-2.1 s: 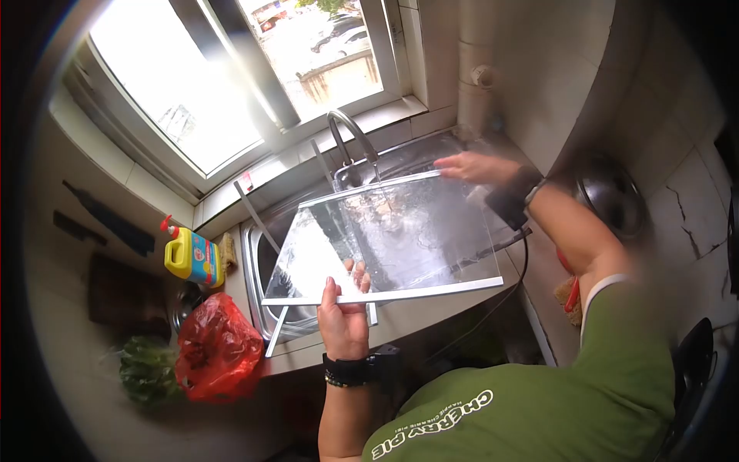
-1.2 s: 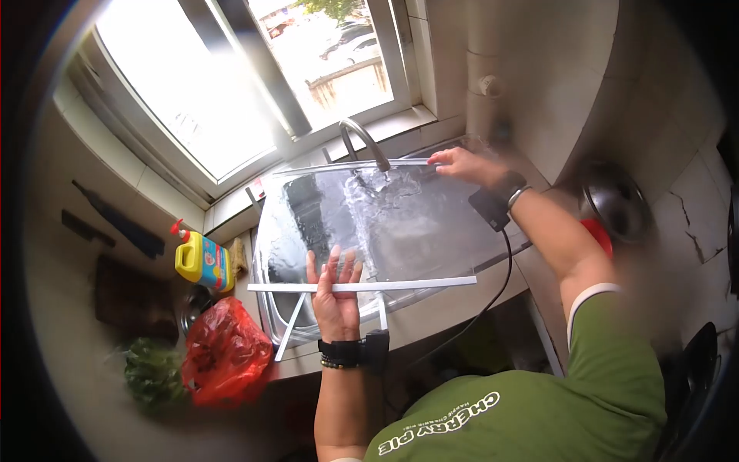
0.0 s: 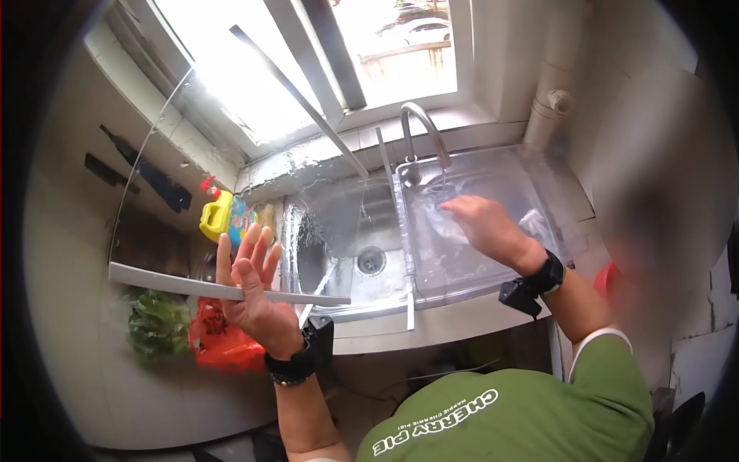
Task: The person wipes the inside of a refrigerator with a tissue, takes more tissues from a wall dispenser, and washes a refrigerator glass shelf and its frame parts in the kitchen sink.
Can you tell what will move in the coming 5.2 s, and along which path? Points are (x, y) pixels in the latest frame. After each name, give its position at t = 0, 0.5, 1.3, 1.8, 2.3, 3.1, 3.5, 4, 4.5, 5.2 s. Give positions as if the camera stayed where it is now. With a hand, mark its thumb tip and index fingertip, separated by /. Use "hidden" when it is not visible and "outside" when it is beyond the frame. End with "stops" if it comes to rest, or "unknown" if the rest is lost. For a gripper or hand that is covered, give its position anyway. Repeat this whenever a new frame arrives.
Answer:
glass shelf with white trim: (242, 185) (264, 208) (260, 201) (282, 174) (279, 150) (297, 156) (295, 158) (298, 164) (337, 166) (298, 194)
glass shelf with white trim: (341, 185) (341, 185) (341, 185) (341, 185) (341, 185) (340, 183) (332, 184) (300, 178) (239, 172) (184, 182)
left hand: (237, 261)/(224, 235) (255, 281)/(245, 257) (218, 264)/(215, 247) (208, 227)/(210, 202) (287, 201)/(287, 198) (296, 181)/(298, 182) (289, 185)/(293, 186) (254, 187)/(259, 187) (203, 196)/(208, 195) (162, 221)/(171, 219)
right hand: (460, 217)/(447, 208) (420, 195)/(402, 172) (324, 125)/(324, 113) (334, 120)/(335, 125) (363, 61)/(364, 73) (390, 82)/(385, 88) (405, 85)/(390, 103) (424, 91)/(406, 105) (498, 87)/(472, 92) (358, 130)/(354, 144)

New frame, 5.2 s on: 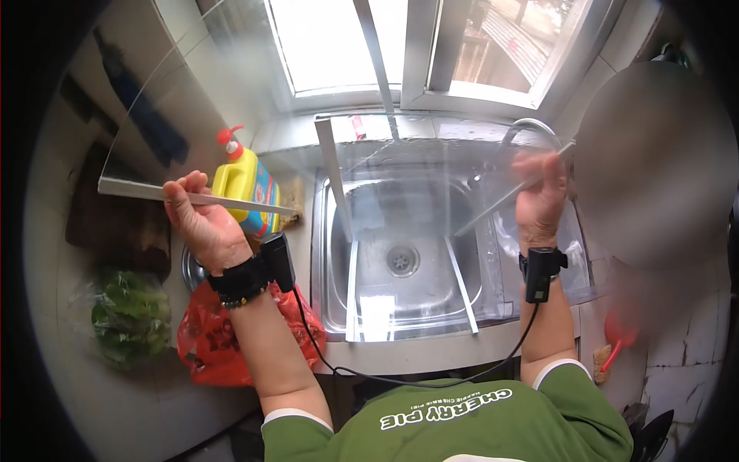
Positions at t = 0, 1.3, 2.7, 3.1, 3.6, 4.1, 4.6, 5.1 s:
glass shelf with white trim: (421, 191) (412, 173) (402, 162) stops
glass shelf with white trim: (248, 121) (247, 75) (604, 287) (571, 284) (541, 267) (536, 265) (538, 264) (535, 271)
crumpled white tissue: (573, 251) (573, 251) (573, 251) (573, 251) (573, 251) (573, 251) (578, 237) (541, 223)
left hand: (167, 189)/(180, 184) (120, 220)/(136, 207) (545, 229)/(557, 216) (501, 228)/(499, 222) (467, 231)/(457, 206) (449, 242)/(451, 225) (456, 237)/(450, 217) (461, 235)/(450, 216)
right hand: (560, 158)/(533, 164) (476, 135)/(465, 142) (633, 311)/(640, 308) (609, 294)/(613, 293) (589, 298)/(592, 281) (591, 259)/(581, 246) (592, 236)/(589, 233) (557, 247)/(549, 227)

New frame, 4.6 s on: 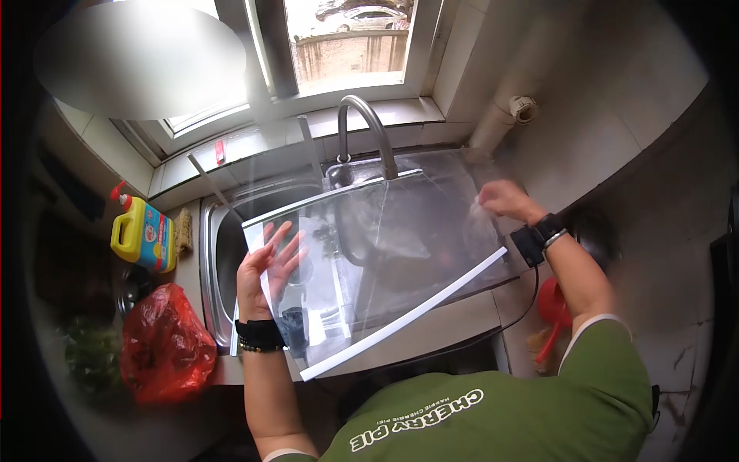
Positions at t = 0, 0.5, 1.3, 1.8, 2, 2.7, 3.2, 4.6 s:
glass shelf with white trim: (369, 260) (371, 268) (366, 262) (374, 267) (376, 265) (385, 264) (380, 266) (388, 264)
crumpled white tissue: (478, 211) (418, 204) (377, 187) (435, 182) (408, 218) (411, 283) (368, 291) (362, 189)
left hand: (268, 246)/(275, 225) (274, 243)/(278, 223) (285, 248)/(288, 226) (290, 255)/(290, 231) (288, 255)/(289, 232) (290, 260)/(296, 239) (287, 254)/(289, 235) (311, 271)/(305, 249)
right hand: (486, 207)/(483, 204) (427, 230)/(416, 209) (362, 213)/(363, 193) (427, 186)/(432, 170) (398, 241)/(401, 214) (421, 308)/(420, 280) (378, 314)/(364, 277) (362, 210)/(354, 191)

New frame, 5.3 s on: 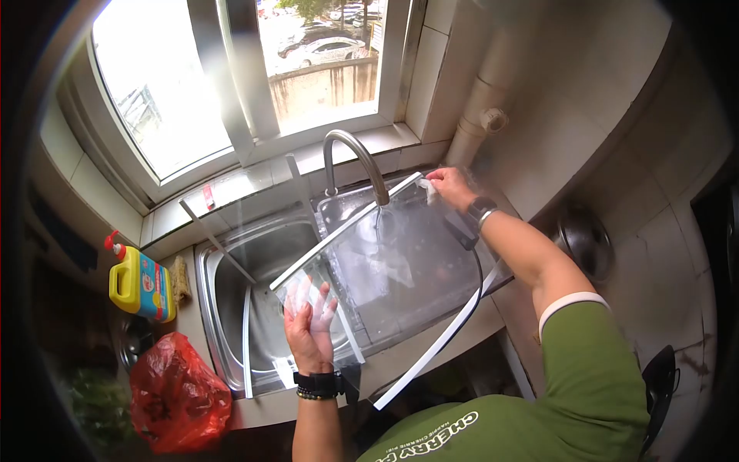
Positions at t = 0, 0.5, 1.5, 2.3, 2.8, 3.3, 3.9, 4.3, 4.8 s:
glass shelf with white trim: (390, 281) (386, 281) (377, 260) (377, 260) (432, 247) (468, 225) (470, 245) (462, 255) (455, 272)
crumpled white tissue: (428, 189) (400, 191) (426, 301) (493, 225) (554, 256) (570, 278) (550, 323) (513, 333) (479, 359)
left hand: (307, 305)/(295, 282) (303, 305)/(291, 284) (292, 292)/(282, 274) (285, 285)/(281, 266) (333, 243)/(334, 229) (360, 253)/(358, 234) (370, 305)/(357, 272) (475, 296)/(458, 281) (444, 298)/(423, 275)
right hand: (432, 181)/(428, 177) (401, 187)/(399, 176) (436, 301)/(418, 290) (471, 208)/(468, 211) (544, 224)/(542, 228) (573, 244)/(569, 245) (565, 290)/(561, 290) (537, 300)/(533, 300) (508, 324)/(485, 321)

